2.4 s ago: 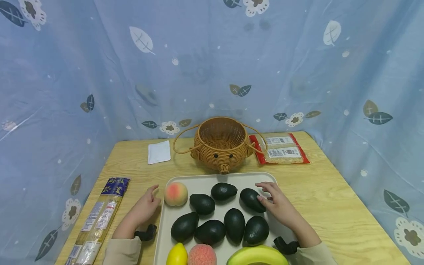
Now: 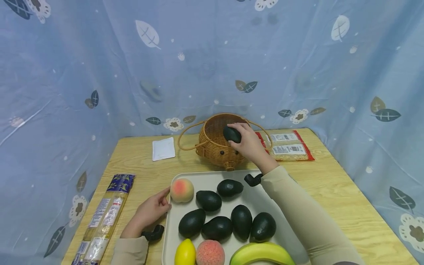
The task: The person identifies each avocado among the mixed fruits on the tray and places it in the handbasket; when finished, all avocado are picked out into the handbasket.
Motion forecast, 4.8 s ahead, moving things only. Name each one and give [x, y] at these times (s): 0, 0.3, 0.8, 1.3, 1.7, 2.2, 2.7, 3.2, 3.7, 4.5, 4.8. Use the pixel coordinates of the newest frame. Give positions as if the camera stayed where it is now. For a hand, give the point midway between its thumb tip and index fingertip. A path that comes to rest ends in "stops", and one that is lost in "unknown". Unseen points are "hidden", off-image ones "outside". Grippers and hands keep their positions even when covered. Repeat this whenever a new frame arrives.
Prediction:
dark green avocado: [232, 135] [224, 141] [224, 141] hidden hidden hidden hidden hidden hidden hidden hidden
dark green avocado: [230, 188] [230, 188] [230, 188] [230, 188] [230, 189] [229, 189] [230, 191] [229, 175] [229, 138] [228, 132] [225, 138]
right hand: [229, 134] [230, 132] [227, 146] [225, 174] [228, 192] [229, 194] [228, 194] [227, 177] [227, 139] [227, 130] [229, 134]

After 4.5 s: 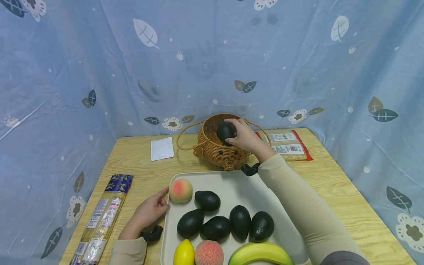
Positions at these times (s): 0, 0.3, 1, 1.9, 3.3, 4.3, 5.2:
dark green avocado: [262, 227] [262, 227] [262, 227] [262, 225] [266, 206] [237, 134] [216, 136]
right hand: [226, 130] [228, 134] [240, 163] [258, 214] [262, 206] [234, 132] [235, 135]

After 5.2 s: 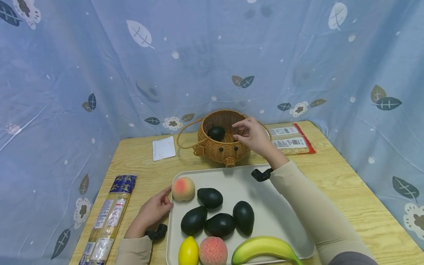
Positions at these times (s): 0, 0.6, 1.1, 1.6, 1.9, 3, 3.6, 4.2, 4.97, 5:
dark green avocado: [244, 218] [244, 218] [244, 218] [243, 218] [244, 217] [229, 135] [229, 132] [221, 140] stops
right hand: [234, 132] [239, 166] [243, 201] [240, 215] [241, 214] [228, 132] [230, 124] [221, 137] [208, 191] [208, 193]

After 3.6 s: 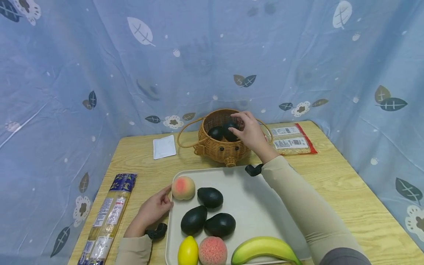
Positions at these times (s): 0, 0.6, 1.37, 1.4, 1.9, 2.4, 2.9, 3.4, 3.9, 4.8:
dark green avocado: [231, 132] [222, 139] [222, 139] [222, 139] [222, 139] [222, 139] [222, 139] [222, 139] hidden hidden
dark green avocado: [220, 225] [220, 225] [220, 225] [220, 225] [220, 225] [220, 225] [222, 223] [228, 198] [227, 144] [230, 136]
right hand: [231, 123] [222, 136] [208, 191] [208, 193] [216, 221] [222, 232] [221, 229] [226, 202] [227, 148] [233, 130]

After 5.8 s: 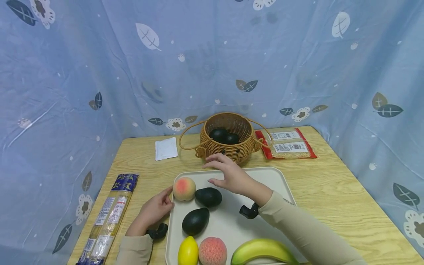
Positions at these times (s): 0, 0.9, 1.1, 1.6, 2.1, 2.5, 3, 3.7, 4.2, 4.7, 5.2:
dark green avocado: [209, 197] [208, 198] [208, 198] [209, 195] [219, 156] [231, 133] [233, 135] [228, 138] stops
right hand: [206, 176] [204, 201] [204, 203] [205, 199] [213, 158] [227, 133] [231, 133] [220, 153] [202, 183] [197, 206] [196, 222]

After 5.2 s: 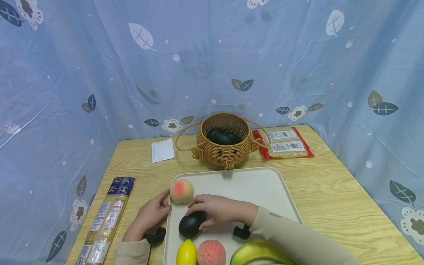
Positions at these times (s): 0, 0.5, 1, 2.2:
dark green avocado: [192, 225] [193, 223] [199, 202] [231, 138]
right hand: [194, 224] [195, 225] [201, 204] [228, 139]

